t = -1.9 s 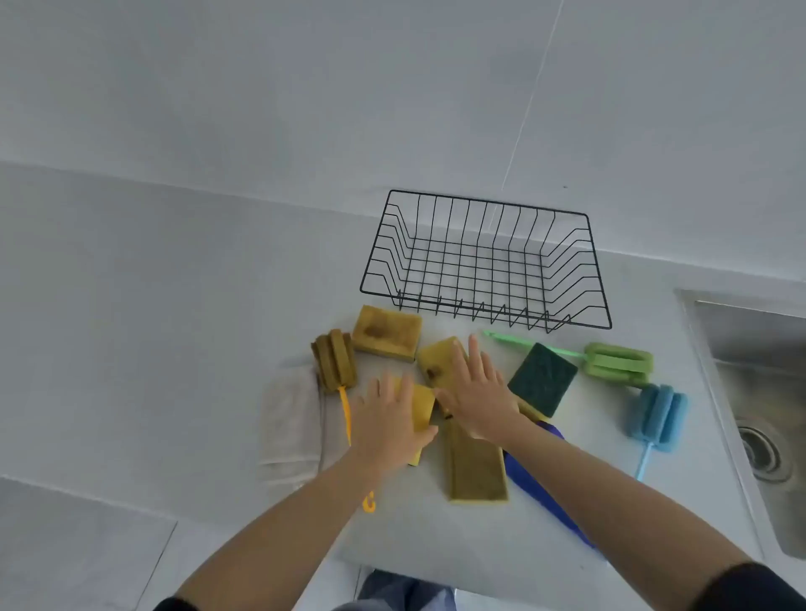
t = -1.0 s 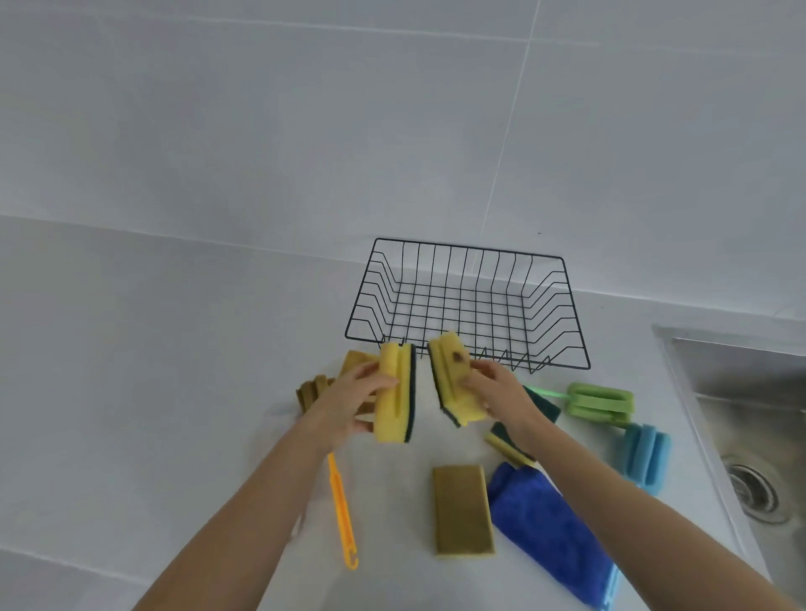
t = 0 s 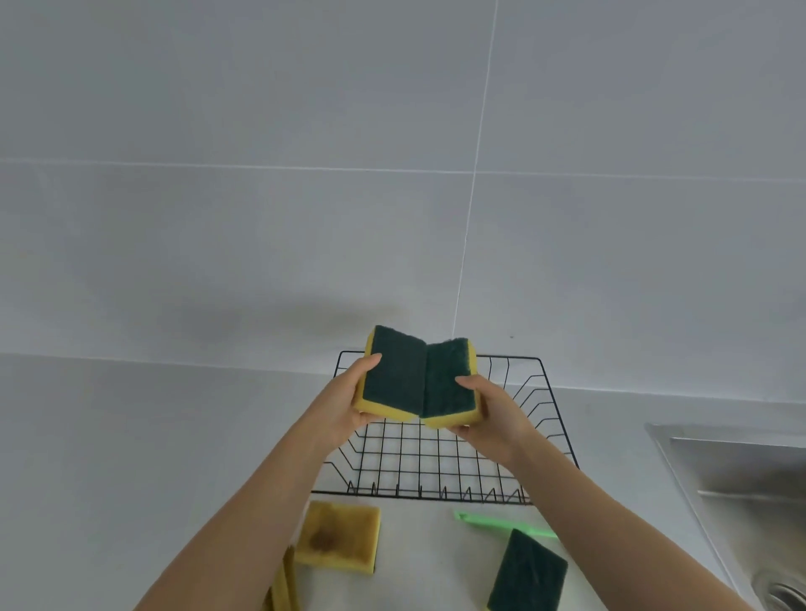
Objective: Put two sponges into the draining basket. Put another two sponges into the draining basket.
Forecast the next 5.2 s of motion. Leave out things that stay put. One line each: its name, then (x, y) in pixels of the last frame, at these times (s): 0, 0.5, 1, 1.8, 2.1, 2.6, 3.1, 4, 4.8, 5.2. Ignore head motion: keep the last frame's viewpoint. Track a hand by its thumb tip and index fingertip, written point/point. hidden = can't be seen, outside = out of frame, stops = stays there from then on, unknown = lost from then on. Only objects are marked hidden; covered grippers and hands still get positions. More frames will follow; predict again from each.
yellow and green sponge: (393, 373) (386, 382) (390, 398) (388, 396) (381, 415) stops
yellow and green sponge: (451, 382) (429, 390) (427, 403) (420, 400) (421, 416) stops
yellow and dark green sponge: (528, 576) (528, 576) (528, 576) (528, 576) (528, 576) (528, 576) (528, 576) (528, 576) (502, 566) (486, 568)
left hand: (380, 357)/(393, 357) (370, 374)/(371, 376) (371, 390)/(369, 393) (377, 397)/(374, 376) (380, 378)/(373, 354) (386, 408)/(361, 339) (409, 576)/(370, 464) outside (435, 603)/(412, 569) outside/(405, 564)
right hand: (451, 382)/(439, 375) (435, 396)/(433, 394) (438, 405)/(434, 406) (431, 406)/(424, 404) (427, 395)/(444, 389) (419, 411)/(452, 350) (462, 566)/(486, 454) (517, 596)/(566, 557) (502, 602)/(524, 542) (495, 607)/(504, 537)

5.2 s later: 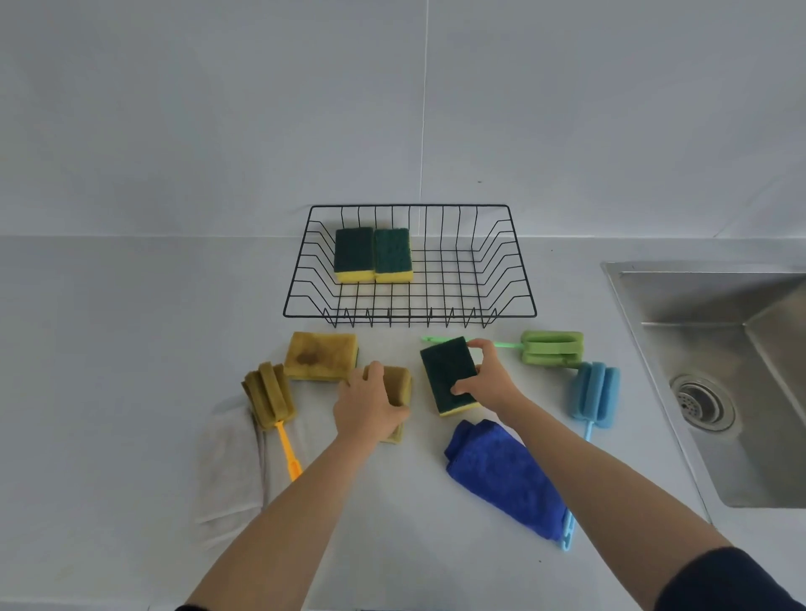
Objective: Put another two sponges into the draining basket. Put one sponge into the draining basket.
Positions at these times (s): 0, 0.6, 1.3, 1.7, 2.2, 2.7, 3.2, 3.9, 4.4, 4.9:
brownish yellow and green sponge: (392, 401) (380, 295) (345, 189) (347, 221) (350, 232) (341, 230) stops
yellow and dark green sponge: (450, 374) (445, 302) (400, 204) (401, 237) (389, 239) (383, 233) stops
stained yellow and green sponge: (321, 357) (321, 357) (321, 357) (321, 357) (321, 357) (321, 357) (321, 357) (321, 357) (330, 356) (340, 363)
left hand: (407, 402)/(380, 369) (364, 299)/(380, 297) (334, 186)/(330, 187) (335, 218)/(337, 226) (340, 227)/(338, 237) (346, 206)/(328, 177) (313, 226)/(299, 175) (313, 373)/(303, 340) (326, 368)/(325, 324) (333, 377)/(336, 340)
right hand: (454, 392)/(464, 348) (445, 317)/(460, 278) (400, 211)/(414, 184) (399, 240)/(414, 219) (390, 241)/(403, 224) (382, 208)/(409, 184) (342, 227)/(370, 171) (321, 376)/(339, 333) (329, 372)/(333, 325) (342, 368)/(334, 340)

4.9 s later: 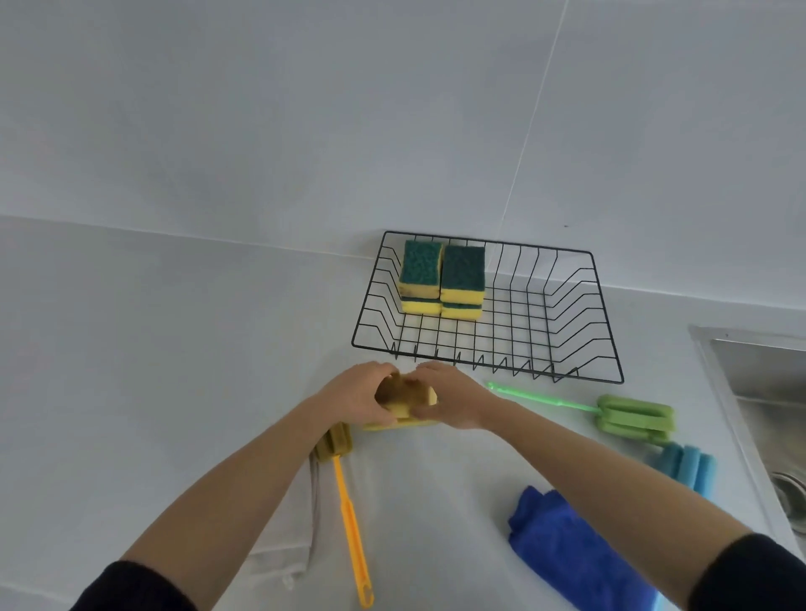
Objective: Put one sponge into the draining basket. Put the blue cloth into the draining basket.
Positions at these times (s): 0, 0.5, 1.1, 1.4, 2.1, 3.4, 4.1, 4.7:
stained yellow and green sponge: (403, 402) (433, 319) (456, 261) (451, 236) (445, 254) stops
blue cloth: (576, 554) (576, 554) (576, 554) (576, 554) (576, 554) (576, 554) (575, 561) (575, 529)
left hand: (397, 417)/(401, 376) (424, 317)/(440, 312) (442, 255)/(440, 250) (434, 228)/(440, 231) (436, 239)/(428, 237) (594, 458)/(593, 385) (558, 537)/(573, 496) (556, 513)/(546, 499)
right hand: (410, 411)/(401, 378) (469, 294)/(459, 278) (464, 263)/(471, 254) (463, 233)/(461, 227) (454, 248)/(454, 256) (636, 480)/(671, 413) (590, 564)/(609, 535) (594, 540)/(602, 516)

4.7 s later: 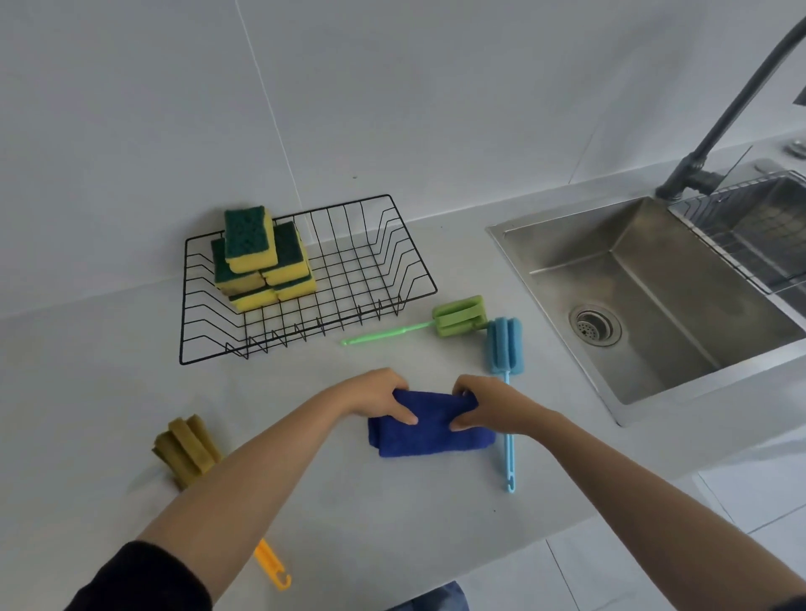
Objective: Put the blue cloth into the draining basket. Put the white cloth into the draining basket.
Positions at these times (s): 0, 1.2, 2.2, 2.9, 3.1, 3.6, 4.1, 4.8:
blue cloth: (429, 422) (346, 222) (346, 242) (346, 257) stops
white cloth: (153, 544) (153, 544) (153, 544) (153, 544) (153, 544) (153, 544) (153, 544) (141, 566)
left hand: (415, 418)/(405, 412) (335, 229)/(325, 229) (328, 229)/(316, 234) (244, 211)/(198, 161) (179, 260)/(116, 214) (44, 465)/outside (147, 547)/(73, 551) (158, 554)/(151, 567)
right hand: (447, 423)/(451, 402) (359, 217)/(370, 214) (358, 231)/(364, 227) (277, 211)/(296, 157) (218, 249)/(231, 183) (51, 464)/(57, 378) (116, 531)/(64, 498) (134, 538)/(121, 503)

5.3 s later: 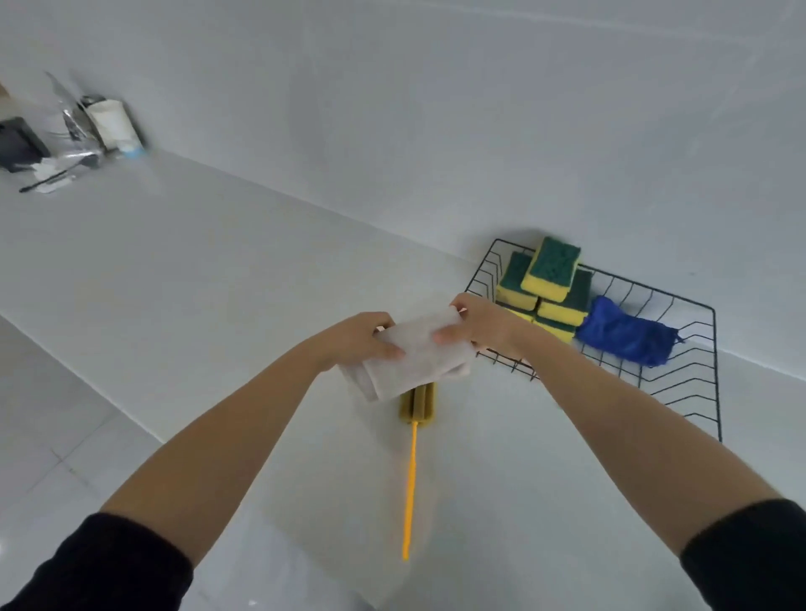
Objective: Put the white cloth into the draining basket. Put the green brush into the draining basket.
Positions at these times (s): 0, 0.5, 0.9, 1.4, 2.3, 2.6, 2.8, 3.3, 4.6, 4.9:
white cloth: (412, 354) (603, 306) (663, 303) (635, 319) stops
green sponge brush: (690, 477) (690, 477) (690, 477) (690, 477) (690, 477) (690, 477) (690, 477) (690, 477) (676, 466) (687, 401)
left hand: (406, 351)/(399, 342) (598, 297)/(591, 287) (665, 294)/(647, 289) (629, 308)/(618, 304) (663, 279)/(666, 232) (683, 281)/(686, 220) (715, 326)/(689, 256) (696, 458)/(706, 399) (601, 424)/(594, 425) (613, 366)/(600, 365)
right hand: (429, 338)/(443, 321) (636, 297)/(651, 299) (707, 298)/(721, 298) (667, 318)/(681, 315) (689, 302)/(711, 284) (732, 312)/(793, 286) (782, 350)/outside (763, 460)/outside (709, 513)/(719, 476) (719, 447)/(739, 408)

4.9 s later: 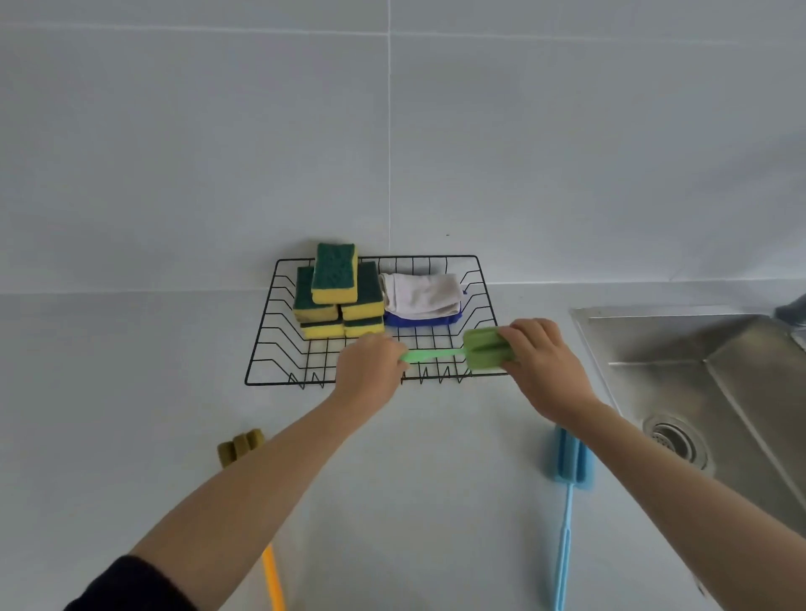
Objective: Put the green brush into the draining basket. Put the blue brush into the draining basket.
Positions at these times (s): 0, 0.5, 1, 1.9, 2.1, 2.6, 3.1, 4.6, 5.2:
green sponge brush: (470, 352) (423, 325) (416, 339) stops
blue sponge brush: (572, 470) (572, 470) (572, 470) (572, 470) (572, 470) (572, 470) (559, 464) (429, 360) (428, 366)
left hand: (406, 349)/(398, 352) (364, 330)/(363, 331) (356, 339)/(357, 345) (437, 308)/(408, 268) (496, 362)/(469, 285) (568, 511)/(529, 457) (567, 530)/(545, 513) (379, 361)/(382, 359) (374, 352)/(377, 337)
right hand: (504, 376)/(503, 340) (444, 326)/(444, 304) (434, 336)/(433, 319) (469, 313)/(494, 248) (528, 352)/(554, 283) (570, 435)/(598, 387) (569, 446)/(579, 415) (436, 347)/(456, 341) (439, 334)/(456, 327)

